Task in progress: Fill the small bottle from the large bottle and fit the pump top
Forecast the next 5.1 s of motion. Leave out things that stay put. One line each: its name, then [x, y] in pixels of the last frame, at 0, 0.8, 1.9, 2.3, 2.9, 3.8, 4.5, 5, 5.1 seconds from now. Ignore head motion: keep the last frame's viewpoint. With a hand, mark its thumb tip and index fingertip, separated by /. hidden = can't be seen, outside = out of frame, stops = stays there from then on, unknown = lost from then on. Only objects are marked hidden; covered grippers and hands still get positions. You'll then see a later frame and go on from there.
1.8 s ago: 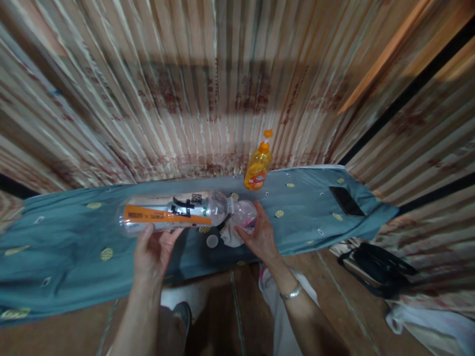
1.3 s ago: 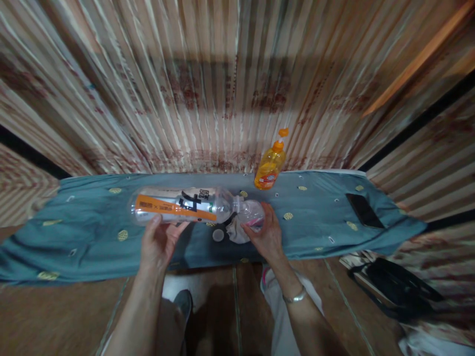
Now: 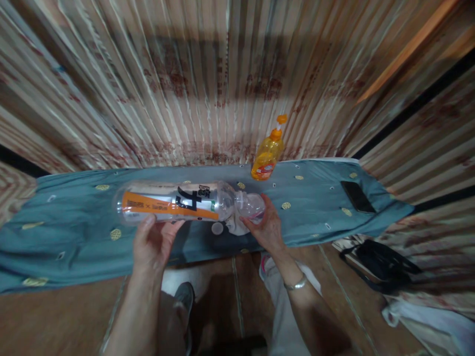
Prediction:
large clear bottle with orange label: [177, 203] [170, 203] [158, 204] [159, 206] [161, 206] stops
left hand: [159, 212]/[158, 202] [158, 213]/[157, 197] [151, 217]/[133, 192] [149, 219]/[140, 194] [150, 215]/[147, 199] [147, 216]/[151, 209] [148, 217]/[152, 214] [143, 217]/[148, 210] [146, 218]/[148, 209]

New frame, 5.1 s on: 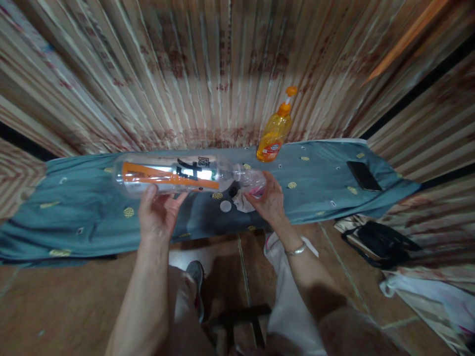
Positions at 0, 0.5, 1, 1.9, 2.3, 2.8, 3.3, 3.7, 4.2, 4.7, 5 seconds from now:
large clear bottle with orange label: [174, 175] [181, 171] [183, 170] [185, 169] [184, 170] [184, 169] [180, 170] stops
left hand: [159, 185]/[159, 180] [166, 181]/[165, 173] [167, 179]/[167, 173] [175, 180]/[169, 176] [174, 181]/[169, 175] [178, 181]/[174, 183] [175, 183]/[168, 180] stops

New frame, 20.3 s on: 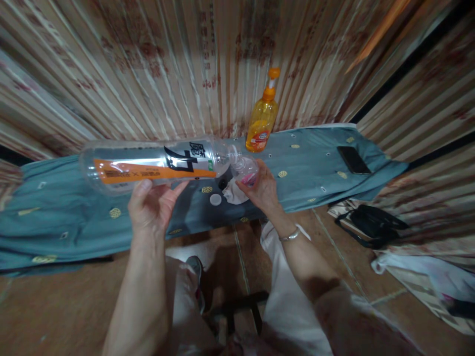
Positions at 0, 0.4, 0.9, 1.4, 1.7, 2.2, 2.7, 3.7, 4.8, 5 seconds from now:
large clear bottle with orange label: [157, 164] [157, 164] [156, 164] [156, 164] [156, 164] [157, 163] [157, 164] [164, 161] [182, 158] [181, 159]
left hand: [158, 178]/[149, 175] [159, 178]/[151, 176] [156, 179]/[152, 174] [156, 179]/[149, 172] [156, 179]/[150, 170] [156, 178]/[150, 180] [157, 178]/[150, 175] [160, 177]/[156, 177] [172, 171]/[171, 172] [172, 172]/[170, 173]

